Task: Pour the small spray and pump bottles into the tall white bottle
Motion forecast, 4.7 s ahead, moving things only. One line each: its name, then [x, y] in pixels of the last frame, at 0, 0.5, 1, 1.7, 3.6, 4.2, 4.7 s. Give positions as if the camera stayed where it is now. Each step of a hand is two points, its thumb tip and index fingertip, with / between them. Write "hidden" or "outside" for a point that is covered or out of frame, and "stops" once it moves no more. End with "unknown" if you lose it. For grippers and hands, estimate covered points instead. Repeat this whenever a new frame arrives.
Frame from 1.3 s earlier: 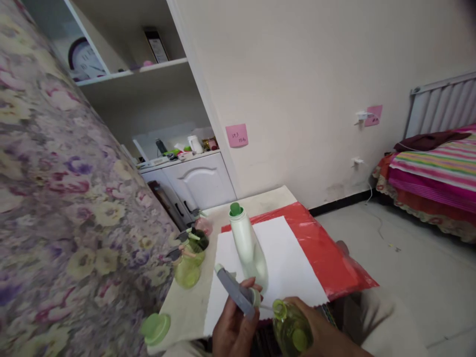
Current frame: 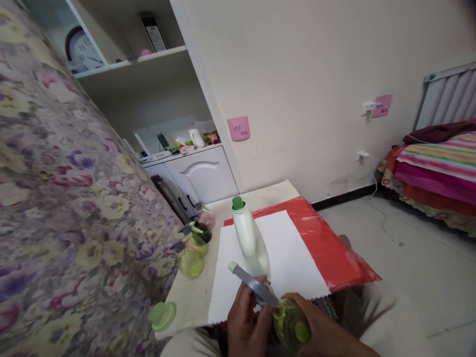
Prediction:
translucent yellow-green spray bottle: [292, 323] [292, 322] [293, 317] [296, 316] hidden [286, 246] [264, 206]
grey trigger spray head with tube: [254, 285] [250, 284] [253, 285] [229, 291] [190, 294] [201, 290] [205, 289]
left hand: [270, 300]/[263, 282] [267, 298]/[258, 281] [269, 298]/[260, 281] [253, 296]/[244, 282] [204, 287]/[199, 283] [212, 286]/[210, 281] [215, 285]/[214, 279]
right hand: outside/[280, 306] outside/[283, 305] [302, 356]/[285, 304] [305, 352]/[286, 298] unknown

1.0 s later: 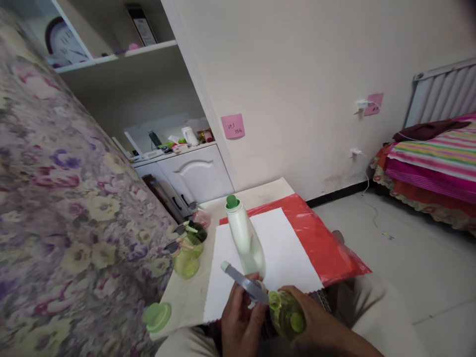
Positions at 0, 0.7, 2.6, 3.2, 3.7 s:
translucent yellow-green spray bottle: [286, 313] [290, 312] hidden [280, 244] [258, 205]
grey trigger spray head with tube: [246, 284] [221, 291] [184, 295] [196, 290] [200, 289]
left hand: [261, 296]/[253, 279] [245, 295]/[237, 281] [198, 287]/[193, 283] [206, 285]/[204, 281] [210, 284]/[209, 279]

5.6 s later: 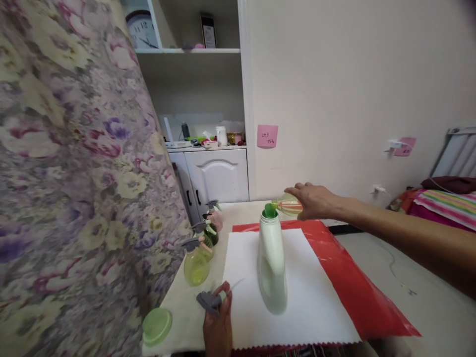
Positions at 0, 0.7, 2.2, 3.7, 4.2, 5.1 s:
translucent yellow-green spray bottle: [292, 206] [291, 205] [291, 205] [289, 198] [283, 200] hidden
right hand: [302, 215]/[285, 192] [304, 213]/[285, 192] [305, 209]/[284, 192] [304, 196]/[281, 189] [290, 195]/[276, 192] [288, 217]/[270, 208]

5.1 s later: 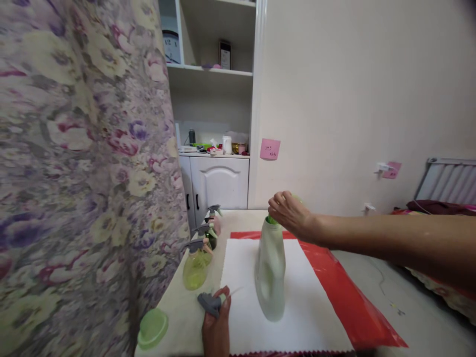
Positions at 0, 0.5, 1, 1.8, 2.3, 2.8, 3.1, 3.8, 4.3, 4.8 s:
translucent yellow-green spray bottle: hidden hidden [294, 219] [318, 326] [325, 340] [325, 336] [324, 337] [320, 340] [328, 341] [327, 342]
grey trigger spray head with tube: [211, 302] [210, 303] [203, 306] [262, 318] [276, 315] [292, 314] [286, 308] [285, 303] [283, 304] [278, 302]
left hand: [228, 296]/[223, 291] [227, 296]/[222, 291] [218, 302]/[212, 295] [289, 319]/[269, 304] [304, 318]/[281, 303] [318, 322]/[296, 305] [312, 322]/[294, 305] [311, 316]/[293, 303] [307, 317]/[292, 303] [300, 312]/[288, 302]
right hand: [292, 222]/[275, 214] [296, 222]/[279, 212] [302, 225]/[288, 207] [329, 356]/[312, 299] outside/[317, 309] outside/[318, 306] outside/[318, 311] outside/[320, 309] outside/[321, 309] outside/[325, 314]

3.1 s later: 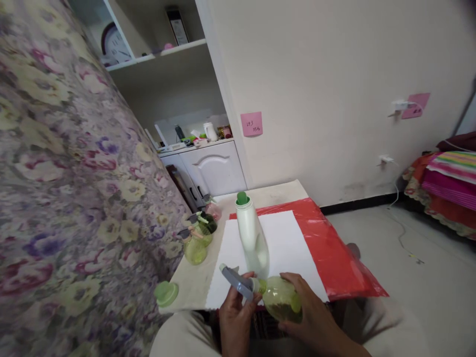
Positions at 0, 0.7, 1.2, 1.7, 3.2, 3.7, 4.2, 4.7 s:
translucent yellow-green spray bottle: [282, 298] [278, 301] [279, 303] [277, 303] [278, 304] [281, 321] [277, 309] [283, 316]
grey trigger spray head with tube: [239, 282] [237, 277] [238, 278] [234, 276] [238, 275] [245, 274] [239, 276] [249, 276]
left hand: [258, 291]/[251, 277] [257, 286]/[250, 275] [255, 287]/[251, 275] [249, 284]/[247, 275] [251, 287]/[254, 278] [256, 287]/[263, 282] [252, 286]/[257, 279] [262, 288]/[266, 282]
right hand: [290, 326]/[280, 278] [287, 326]/[279, 278] [286, 329]/[277, 278] [285, 329]/[277, 282] [279, 326]/[280, 284] [288, 294]/[272, 303] [290, 286]/[273, 292] [288, 287]/[270, 320]

